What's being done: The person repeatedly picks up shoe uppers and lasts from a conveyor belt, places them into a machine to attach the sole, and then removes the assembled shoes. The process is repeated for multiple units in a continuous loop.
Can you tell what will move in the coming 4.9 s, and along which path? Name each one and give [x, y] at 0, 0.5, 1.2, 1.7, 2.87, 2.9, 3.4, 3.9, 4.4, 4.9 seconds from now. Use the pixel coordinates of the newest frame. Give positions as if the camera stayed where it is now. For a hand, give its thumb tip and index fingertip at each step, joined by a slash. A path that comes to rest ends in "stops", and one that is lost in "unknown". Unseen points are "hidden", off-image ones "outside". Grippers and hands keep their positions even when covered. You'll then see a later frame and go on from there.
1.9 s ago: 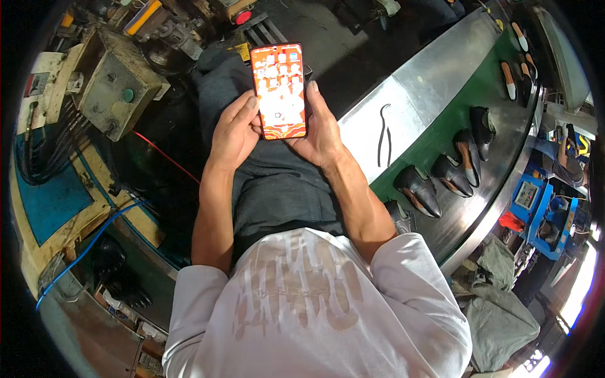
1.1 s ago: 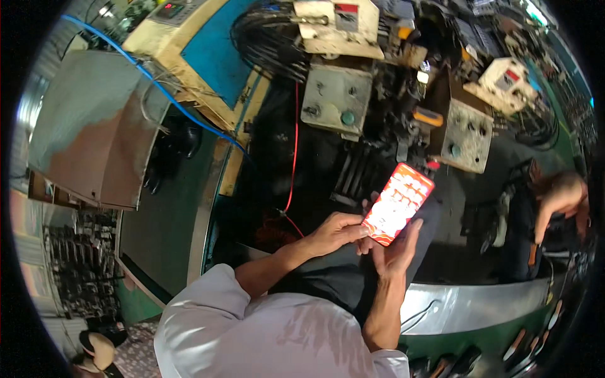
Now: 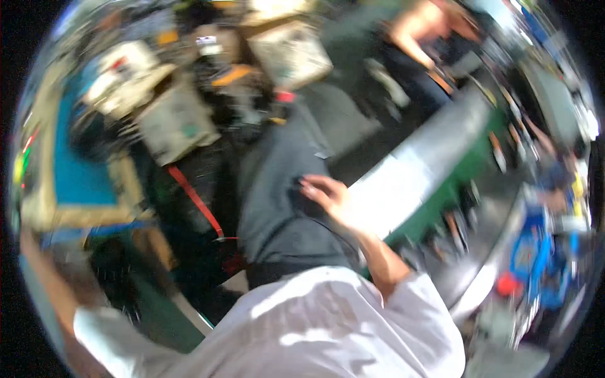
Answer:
black leather shoe on a last: [412, 257] [412, 257] [394, 263] [305, 209] [205, 47] [205, 44] [204, 42] [197, 29] [191, 16] [197, 11]
left hand: [32, 215]/[31, 214] [68, 180]/[67, 169] [355, 210]/[364, 191] [294, 169]/[292, 157] [252, 176]/[241, 164] [255, 176]/[245, 164] [250, 176]/[241, 162] [246, 179]/[235, 164] [247, 178]/[237, 163] [258, 166]/[261, 155]
right hand: [310, 190]/[307, 179] [413, 287]/[416, 287] [382, 272]/[390, 268] [313, 207]/[325, 191] [239, 91]/[209, 63] [232, 78]/[205, 51] [219, 73]/[202, 50] [202, 46]/[195, 27] [184, 24]/[184, 10] [263, 99]/[260, 77]

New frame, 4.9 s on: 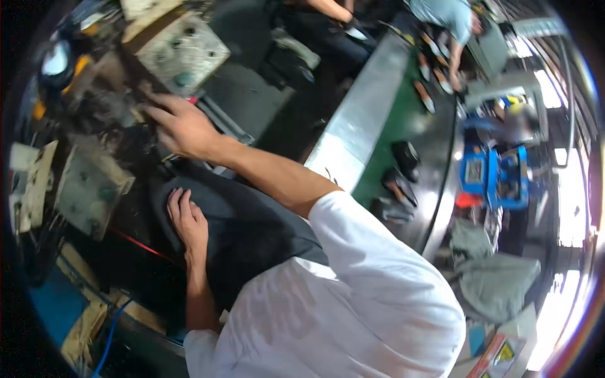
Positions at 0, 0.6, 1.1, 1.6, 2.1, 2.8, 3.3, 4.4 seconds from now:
black leather shoe on a last: [57, 64] [57, 64] [57, 64] [57, 64] [57, 64] [57, 64] [57, 64] [62, 175]
black leather shoe on a last: [366, 225] [366, 225] [362, 226] [252, 216] [240, 215] [219, 207] [223, 206] [97, 81]
left hand: [190, 204]/[188, 191] [246, 193]/[249, 186] [255, 194]/[256, 184] [215, 185]/[217, 167] [193, 185]/[194, 177] [191, 177]/[195, 172] [184, 166]/[196, 173] [43, 180]/[80, 131]
right hand: [164, 133]/[151, 109] [364, 258]/[382, 241] [362, 225]/[361, 227] [253, 227]/[263, 193] [237, 221]/[244, 199] [257, 240]/[230, 233] [261, 241]/[235, 234] [140, 126]/[101, 106]

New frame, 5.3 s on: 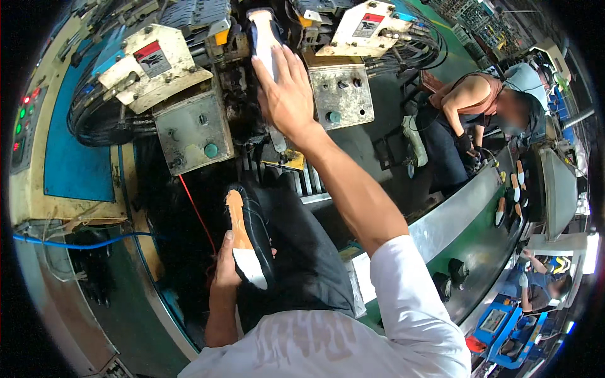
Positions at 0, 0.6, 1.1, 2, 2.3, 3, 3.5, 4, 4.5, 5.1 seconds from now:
black leather shoe on a last: [248, 236] [256, 215] [187, 282] hidden hidden hidden hidden hidden hidden hidden
black leather shoe on a last: [267, 43] [254, 14] [263, 27] stops
black leather shoe on a last: [399, 324] [399, 324] [399, 324] [399, 324] [399, 324] [381, 326] [387, 302] [325, 258] [317, 241] [322, 243]
left hand: [227, 230]/[256, 229] [240, 215]/[261, 217] [181, 275]/[185, 274] [182, 368]/[178, 367] [174, 273]/[174, 264] [335, 375]/[347, 372] [380, 271]/[393, 254] [306, 222]/[310, 211] [302, 207]/[304, 202] [302, 201]/[304, 195]
right hand: [266, 84]/[258, 60] [253, 27]/[248, 11] [283, 125]/[274, 107] [376, 216]/[374, 210] [426, 287]/[427, 284] [374, 328]/[392, 331] [381, 307]/[394, 302] [321, 265]/[334, 243] [326, 288]/[316, 265] [326, 282]/[321, 262]

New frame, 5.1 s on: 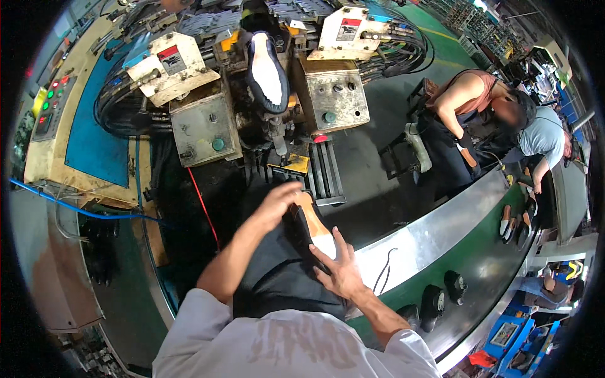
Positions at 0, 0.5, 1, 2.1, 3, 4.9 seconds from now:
black leather shoe on a last: [267, 71] [261, 77] [201, 190] [244, 214] [175, 312] hidden
black leather shoe on a last: [314, 230] [315, 104] [264, 62] [253, 23] [268, 31] [268, 31]
black leather shoe on a last: [408, 317] hidden hidden hidden hidden [391, 324]
left hand: [296, 189]/[298, 185] [257, 62]/[265, 67] [167, 191]/[209, 179] [227, 203]/[253, 207] [164, 312]/[170, 311] [342, 258]/[351, 245]
right hand: [317, 270]/[312, 247] [315, 165]/[308, 125] [260, 108]/[253, 77] [250, 47]/[247, 27] [282, 195]/[280, 182] [378, 322]/[396, 326]

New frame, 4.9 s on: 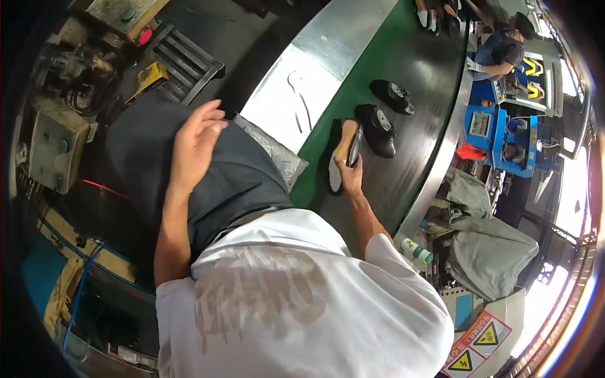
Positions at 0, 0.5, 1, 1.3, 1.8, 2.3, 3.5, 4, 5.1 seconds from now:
black leather shoe on a last: hidden hidden hidden hidden hidden [31, 124] [99, 202] [97, 169] [236, 329]
black leather shoe on a last: [345, 156] [181, 137] [167, 161] [155, 147] [153, 81] hidden hidden hidden hidden
left hand: [217, 125]/[218, 103] [133, 103]/[132, 84] [116, 142]/[120, 131] [118, 130]/[125, 121] unknown
right hand: [335, 158]/[359, 151] [188, 165]/[194, 106] [173, 177]/[175, 132] [200, 182]/[158, 173] [189, 129]/[159, 107] unknown

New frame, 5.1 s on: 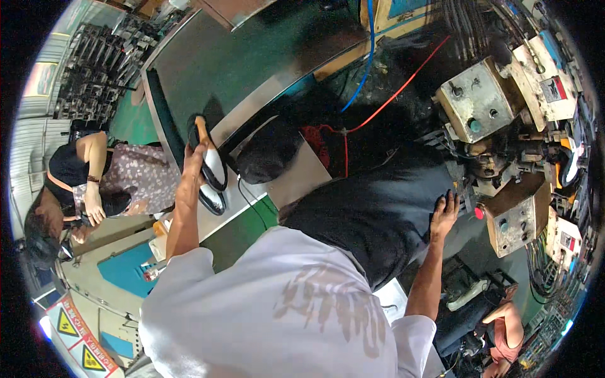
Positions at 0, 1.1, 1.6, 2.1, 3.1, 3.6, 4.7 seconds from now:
black leather shoe on a last: [570, 163] [570, 163] [570, 163] [570, 163] [570, 163] [570, 163] [465, 134]
black leather shoe on a last: [343, 347] [343, 347] [359, 338] [445, 289] [463, 267] [472, 262] [571, 201]
left hand: [205, 142]/[193, 141] [453, 251]/[465, 249] [406, 301]/[415, 303] [464, 228]/[468, 226] [454, 222]/[446, 198] [456, 204]/[456, 203] [443, 101]/[451, 136]
right hand: [442, 198]/[450, 190] [291, 324]/[296, 339] [346, 325]/[347, 312] [431, 262]/[421, 237] [388, 247]/[425, 241] [391, 253]/[419, 240] [528, 189]/[549, 186]

